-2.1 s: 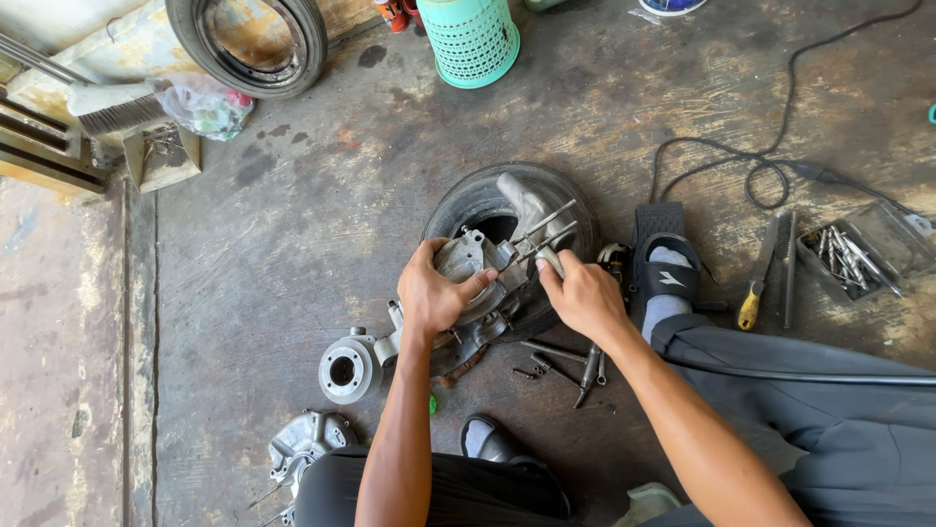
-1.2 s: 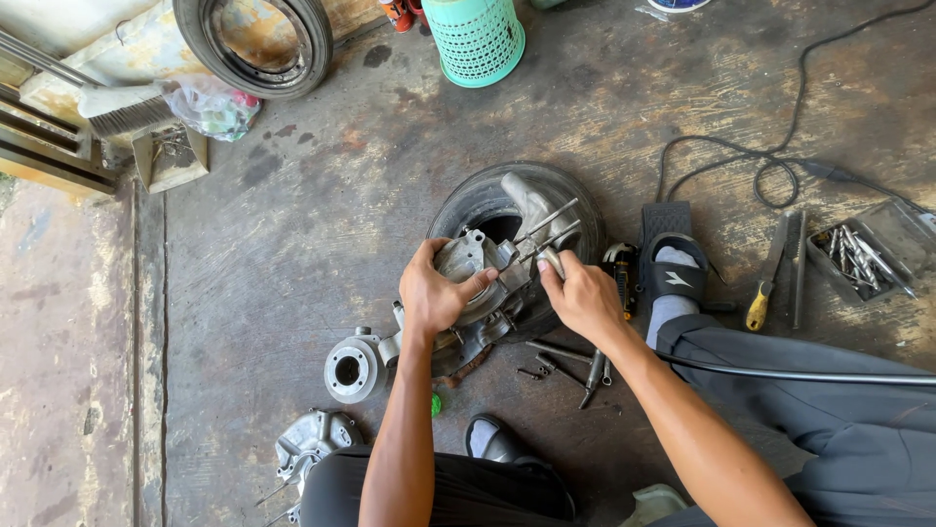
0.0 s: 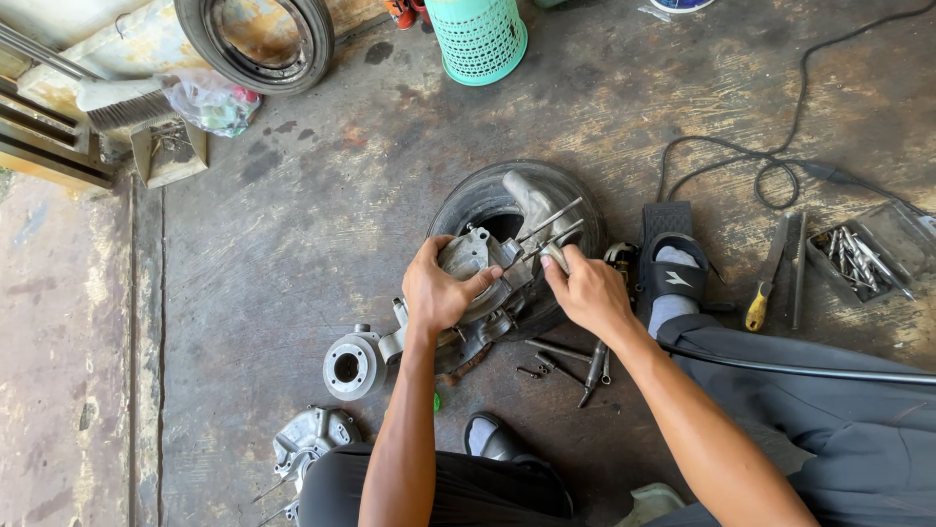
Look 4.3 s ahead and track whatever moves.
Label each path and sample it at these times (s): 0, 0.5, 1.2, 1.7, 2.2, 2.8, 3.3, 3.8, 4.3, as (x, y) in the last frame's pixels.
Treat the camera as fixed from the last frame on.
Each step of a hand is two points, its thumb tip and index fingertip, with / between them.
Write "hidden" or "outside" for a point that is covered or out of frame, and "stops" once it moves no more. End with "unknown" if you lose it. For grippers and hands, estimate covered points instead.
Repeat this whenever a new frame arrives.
silver flexible-shaft grinder handpiece: (556, 258) (580, 233) (565, 234) (551, 242) (543, 242) (539, 244) stops
right hand: (550, 260)/(564, 274) (570, 236)/(580, 242) (564, 241)/(566, 233) (550, 248)/(553, 236) (545, 247)/(550, 244) (539, 250)/(546, 248) stops

